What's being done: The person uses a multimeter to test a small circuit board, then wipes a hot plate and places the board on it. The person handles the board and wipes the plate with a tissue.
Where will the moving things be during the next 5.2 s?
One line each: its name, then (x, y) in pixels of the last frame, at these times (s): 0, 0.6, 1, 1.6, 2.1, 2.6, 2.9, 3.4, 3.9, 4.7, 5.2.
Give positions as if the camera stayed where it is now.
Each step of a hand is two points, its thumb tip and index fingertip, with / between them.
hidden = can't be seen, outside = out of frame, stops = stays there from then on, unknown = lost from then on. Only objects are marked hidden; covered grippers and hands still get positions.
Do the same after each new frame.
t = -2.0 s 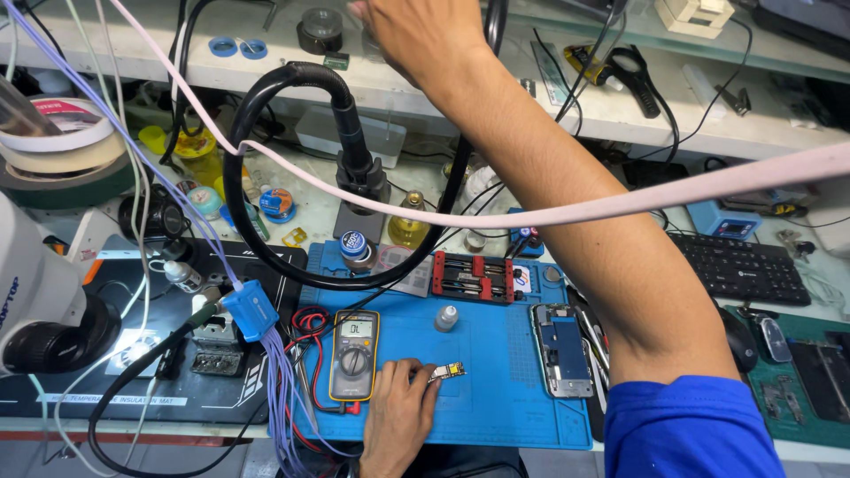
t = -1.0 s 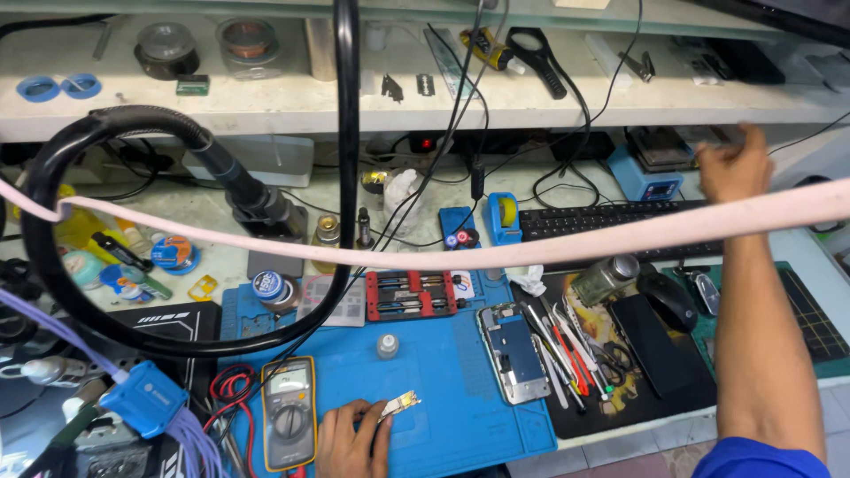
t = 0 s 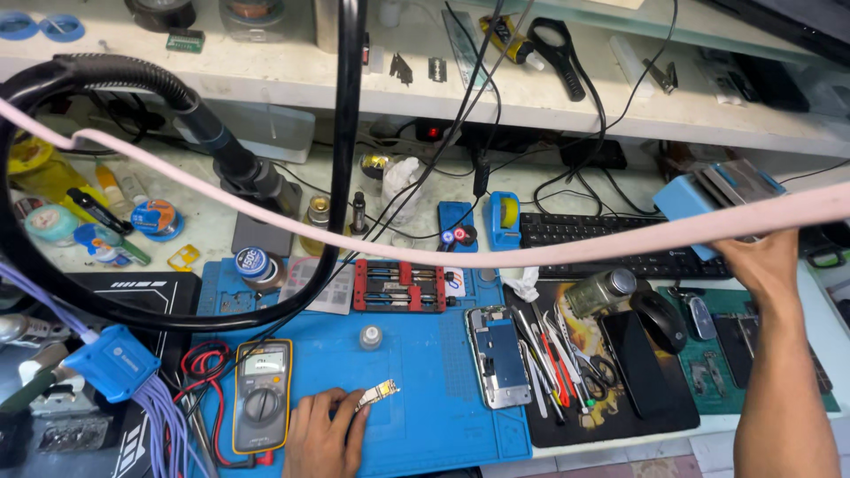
small circuit board: (376, 393) (383, 381) (375, 383) (343, 393) (365, 400) (356, 396) (350, 397) (352, 389) (344, 397) stops
blue hot plate with metal top: (720, 202) (701, 270) (500, 383) (434, 386) (431, 401) (431, 401) (431, 401) (423, 402) (423, 398) (403, 399) (410, 394)
small clear dropper bottle: (371, 339) (371, 339) (371, 339) (371, 339) (378, 334) (327, 319) (307, 318) stops
left hand: (367, 409)/(361, 391) (370, 398)/(367, 380) (357, 403)/(356, 382) (331, 413)/(322, 389) (354, 418)/(349, 398) (356, 419)/(342, 408) (347, 423)/(332, 414) (333, 421)/(328, 398) (331, 420)/(332, 398) (369, 341)/(387, 341) (338, 393)/(339, 367)
right hand: (692, 219)/(776, 177) (663, 314)/(778, 284) (455, 417)/(585, 392) (390, 439)/(501, 401) (399, 354)/(383, 302) (345, 327)/(335, 304) (379, 326)/(372, 285) (413, 454)/(460, 399) (456, 342)/(441, 323) (448, 333)/(446, 326) (462, 332)/(457, 325)

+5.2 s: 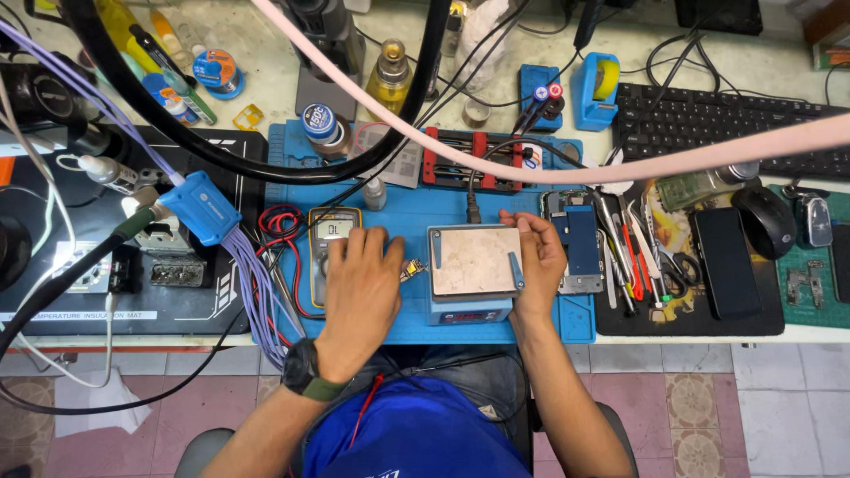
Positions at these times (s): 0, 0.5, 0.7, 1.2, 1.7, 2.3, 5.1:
crumpled white tissue: (614, 170) (614, 170) (614, 170) (635, 184) (611, 86) (421, 65) (552, 193)
left hand: (399, 268)/(400, 245) (398, 283)/(386, 274) (389, 285)/(379, 273) (393, 312)/(389, 293) (412, 303)/(410, 291) (432, 302)/(428, 289) unknown
right hand: (522, 222)/(517, 216) (564, 261)/(562, 253) (557, 273)/(556, 260) (617, 178)/(636, 171) (616, 113)/(625, 89) (442, 76)/(432, 55) (564, 227)/(554, 196)

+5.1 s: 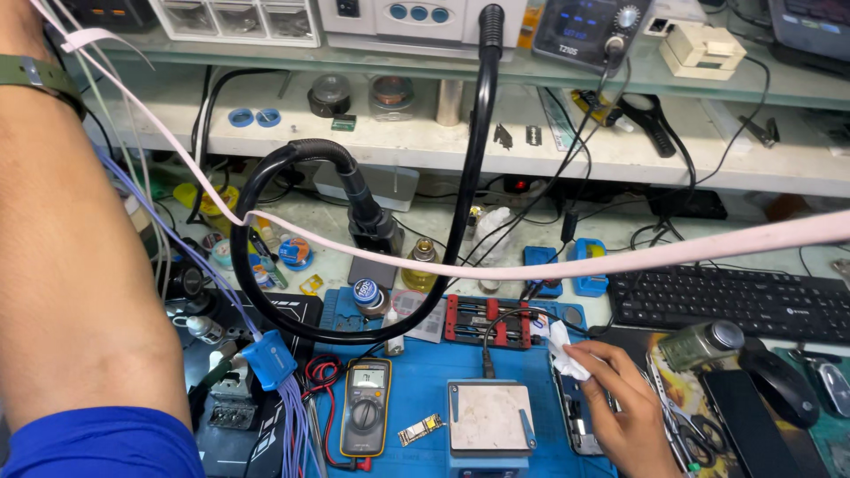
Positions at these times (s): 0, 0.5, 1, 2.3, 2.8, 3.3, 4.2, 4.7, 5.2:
crumpled white tissue: (563, 351) (606, 384) (577, 405) (489, 394) (491, 385) (487, 392) (514, 412) (519, 379) (465, 425)
right hand: (584, 380)/(570, 350) (601, 389)/(600, 373) (581, 433)/(576, 406) (509, 431)/(491, 393) (512, 422)/(493, 387) (494, 462)/(469, 413) (522, 465)/(502, 412) (527, 434)/(509, 389) (481, 473)/(461, 435)

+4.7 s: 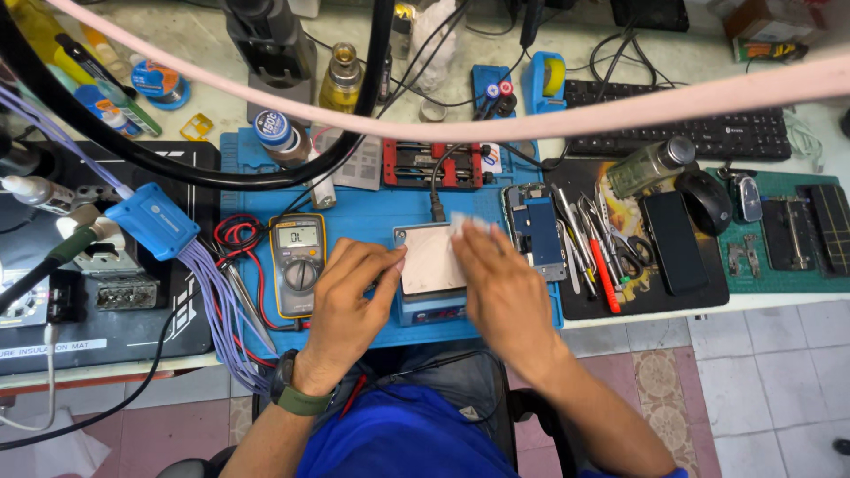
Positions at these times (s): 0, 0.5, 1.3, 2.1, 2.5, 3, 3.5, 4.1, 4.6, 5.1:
crumpled white tissue: (466, 226) (413, 276) (437, 273) (401, 301) (459, 289) (430, 305) (500, 194) (413, 269) (413, 260) (453, 252)
left hand: (399, 266)/(400, 252) (388, 272)/(402, 253) (390, 278)/(408, 254) (385, 287)/(405, 258) (396, 297)/(410, 270) (396, 304)/(413, 274) (391, 299)/(409, 269) (396, 278)/(401, 257) (390, 277)/(400, 256) (397, 280)/(400, 257)
right hand: (474, 276)/(456, 236) (432, 316)/(409, 285) (454, 313)/(433, 284) (436, 336)/(406, 306) (483, 311)/(461, 287) (488, 337)/(449, 310) (496, 206)/(485, 191) (446, 322)/(416, 286) (436, 299)/(414, 267) (469, 310)/(443, 272)

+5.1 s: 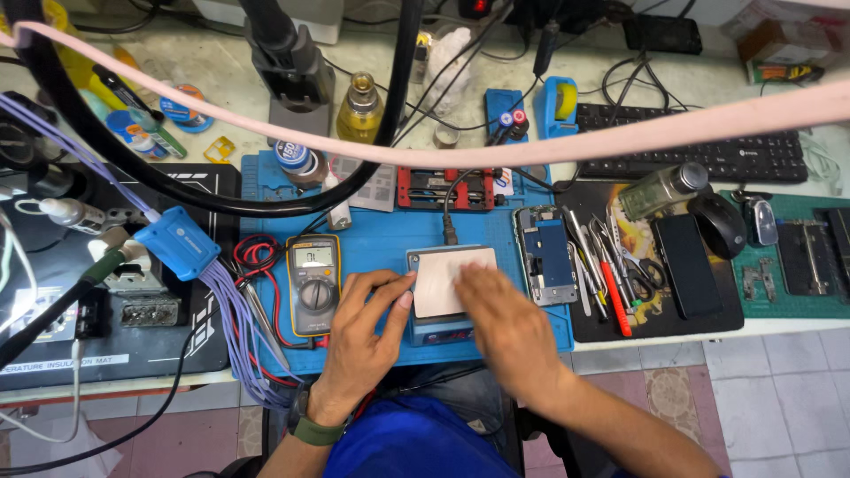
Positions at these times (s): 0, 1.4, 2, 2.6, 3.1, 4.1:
crumpled white tissue: (464, 270) (460, 238) (483, 262) hidden hidden (556, 250)
left hand: (408, 297)/(412, 275) (404, 295)/(411, 278) (416, 300)/(419, 276) (443, 314)/(420, 276) (440, 313)/(419, 278) (500, 375)/(489, 305)
right hand: (479, 328)/(454, 290) (485, 292)/(462, 241) (502, 310)/(482, 265) (493, 306)/(488, 290) (481, 289)/(475, 273) (563, 270)/(555, 250)

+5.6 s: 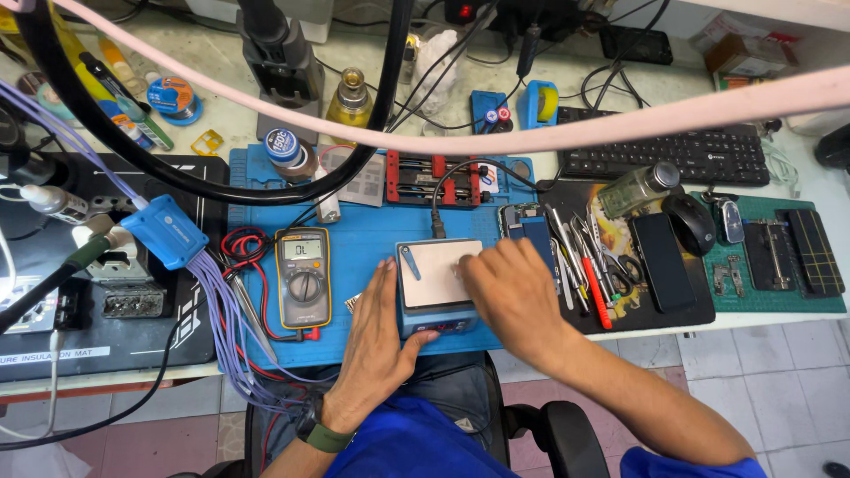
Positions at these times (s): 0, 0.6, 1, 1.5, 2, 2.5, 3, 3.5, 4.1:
crumpled white tissue: (458, 268) (466, 280) (460, 216) (439, 278) (474, 317) (375, 342) (464, 299) (382, 308) (394, 307)
left hand: (433, 332)/(388, 264) (434, 334)/(390, 265) (427, 341)/(387, 242) (415, 341)/(380, 230) (415, 362)/(368, 258) (337, 364)/(334, 277) (335, 362)/(327, 279) (351, 352)/(336, 278) (370, 369)/(327, 296)
right hand: (460, 277)/(464, 268) (480, 311)/(464, 286) (467, 218)/(468, 211) (448, 285)/(435, 263) (470, 323)/(482, 303) (381, 347)/(389, 337) (459, 314)/(461, 306) (394, 323)/(391, 309) (404, 320)/(401, 307)

